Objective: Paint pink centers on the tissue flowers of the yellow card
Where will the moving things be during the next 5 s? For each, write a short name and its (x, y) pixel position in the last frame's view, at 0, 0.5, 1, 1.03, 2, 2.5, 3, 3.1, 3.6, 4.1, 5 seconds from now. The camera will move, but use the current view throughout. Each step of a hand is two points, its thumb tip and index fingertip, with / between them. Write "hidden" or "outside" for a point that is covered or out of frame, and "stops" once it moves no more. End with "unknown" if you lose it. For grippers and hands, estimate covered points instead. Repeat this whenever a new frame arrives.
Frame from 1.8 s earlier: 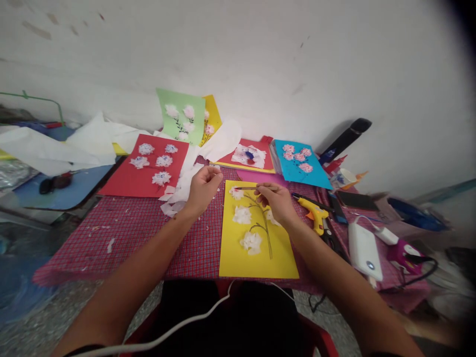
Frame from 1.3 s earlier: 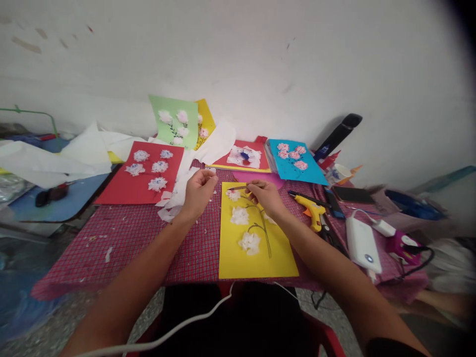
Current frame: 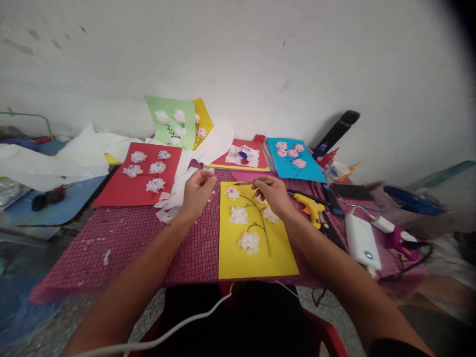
thin paintbrush: (248, 184) (248, 187) (250, 191) (250, 192) (253, 194) (254, 195) (253, 195) (251, 195) (248, 198) (253, 198) (255, 159)
right hand: (254, 183)/(253, 183) (255, 187)/(252, 188) (255, 194)/(253, 193) (255, 194)/(253, 194) (258, 196)/(256, 194) (259, 196)/(257, 195) (259, 197)/(257, 195) (256, 197)/(255, 196) (252, 200)/(250, 198) (259, 200)/(257, 200) (258, 161)/(255, 159)

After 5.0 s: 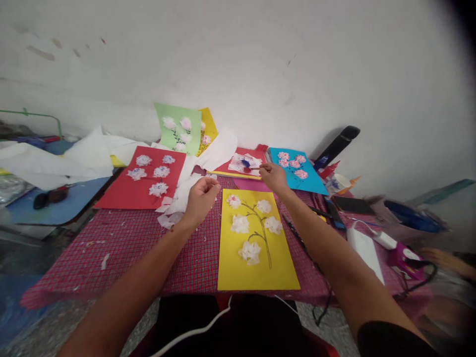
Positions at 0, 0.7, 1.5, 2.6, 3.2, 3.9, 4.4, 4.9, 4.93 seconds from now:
thin paintbrush: (258, 169) (259, 171) (249, 206) (254, 210) (257, 207) stops
right hand: (262, 170)/(258, 168) (264, 173)/(261, 171) (255, 207)/(254, 205) (262, 211)/(260, 209) (263, 208)/(261, 207) (262, 206)/(261, 205) stops

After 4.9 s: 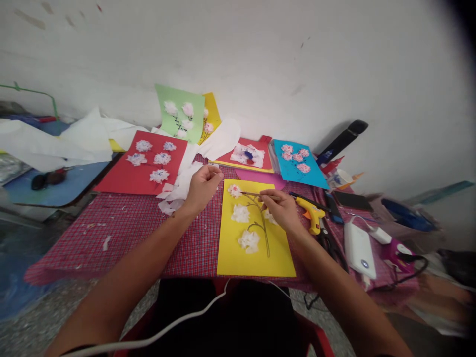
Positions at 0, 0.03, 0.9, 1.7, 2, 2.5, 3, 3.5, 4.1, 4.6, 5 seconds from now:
thin paintbrush: (256, 194) (257, 194) (254, 193) (252, 195) (250, 195) (252, 189) (259, 159) (259, 160) (263, 170) (245, 184) (242, 185)
right hand: (262, 196)/(260, 195) (263, 195)/(260, 194) (258, 196)/(254, 194) (256, 198)/(253, 197) (254, 198)/(252, 196) (256, 194)/(253, 192) (265, 159)/(262, 158) (265, 162)/(262, 160) (269, 172)/(270, 169) (251, 185)/(250, 184) (248, 186)/(246, 185)

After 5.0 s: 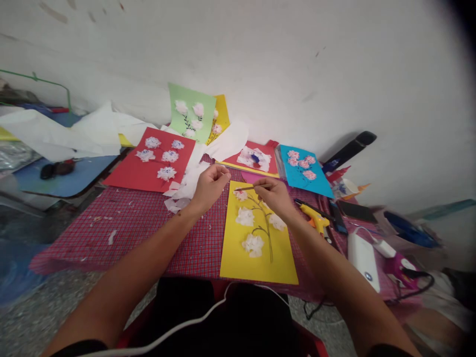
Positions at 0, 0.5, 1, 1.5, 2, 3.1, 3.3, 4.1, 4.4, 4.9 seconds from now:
thin paintbrush: (249, 187) (248, 188) (253, 183) (249, 183) (249, 183) (261, 185) (260, 187) (263, 192) (273, 166) (268, 163)
right hand: (256, 189)/(253, 188) (254, 189)/(252, 189) (260, 184)/(258, 183) (253, 182)/(252, 182) (254, 181)/(253, 182) (266, 186)/(264, 184) (266, 188)/(264, 187) (270, 193)/(269, 192) (278, 170)/(275, 168) (273, 166)/(269, 164)

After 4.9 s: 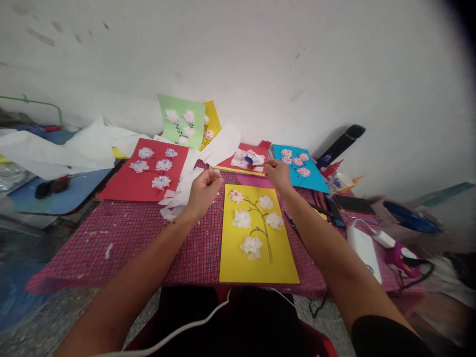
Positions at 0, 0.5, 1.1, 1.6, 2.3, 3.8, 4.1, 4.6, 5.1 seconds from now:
thin paintbrush: (261, 165) (268, 167) (255, 192) (255, 194) (254, 193) (254, 197) (255, 195) (251, 191) (249, 192)
right hand: (266, 167)/(262, 166) (277, 169)/(276, 167) (262, 195)/(260, 193) (263, 196)/(261, 195) (261, 196)/(259, 193) (261, 198)/(259, 196) (262, 197)/(260, 196) (257, 193)/(255, 192) (255, 194)/(252, 193)

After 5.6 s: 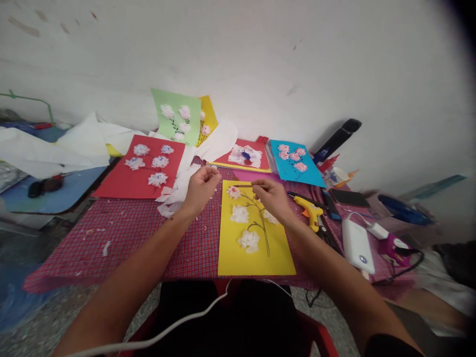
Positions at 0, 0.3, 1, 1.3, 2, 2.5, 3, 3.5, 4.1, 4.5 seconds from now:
thin paintbrush: (248, 185) (248, 190) (246, 193) (246, 194) (252, 190) (259, 160) (259, 162) (261, 162) (263, 189) (254, 197)
right hand: (254, 187)/(251, 186) (256, 192)/(252, 191) (253, 196)/(250, 194) (254, 196)/(250, 195) (259, 192)/(256, 190) (263, 162)/(260, 160) (264, 163)/(261, 161) (268, 165)/(264, 163) (272, 193)/(269, 190) (260, 200)/(258, 198)

